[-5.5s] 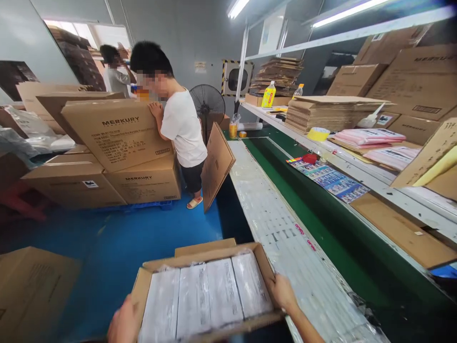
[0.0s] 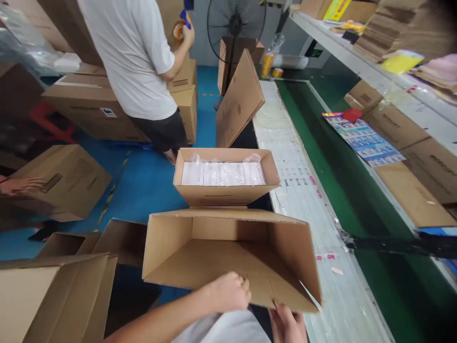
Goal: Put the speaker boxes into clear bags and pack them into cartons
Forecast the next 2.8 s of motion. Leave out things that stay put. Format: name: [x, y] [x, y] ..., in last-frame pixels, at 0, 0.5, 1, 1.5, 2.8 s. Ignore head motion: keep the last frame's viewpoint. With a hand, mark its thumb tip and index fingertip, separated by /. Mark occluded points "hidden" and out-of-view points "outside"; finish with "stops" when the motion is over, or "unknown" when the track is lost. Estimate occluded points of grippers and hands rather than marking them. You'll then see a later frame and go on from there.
open brown cardboard carton: [230, 257] [202, 210] [235, 211] hidden [321, 288]
left hand: [244, 296]/[241, 295] [239, 229]/[241, 226] [248, 230]/[245, 228] unknown
right hand: [274, 296]/[283, 290] [275, 232]/[274, 234] outside unknown

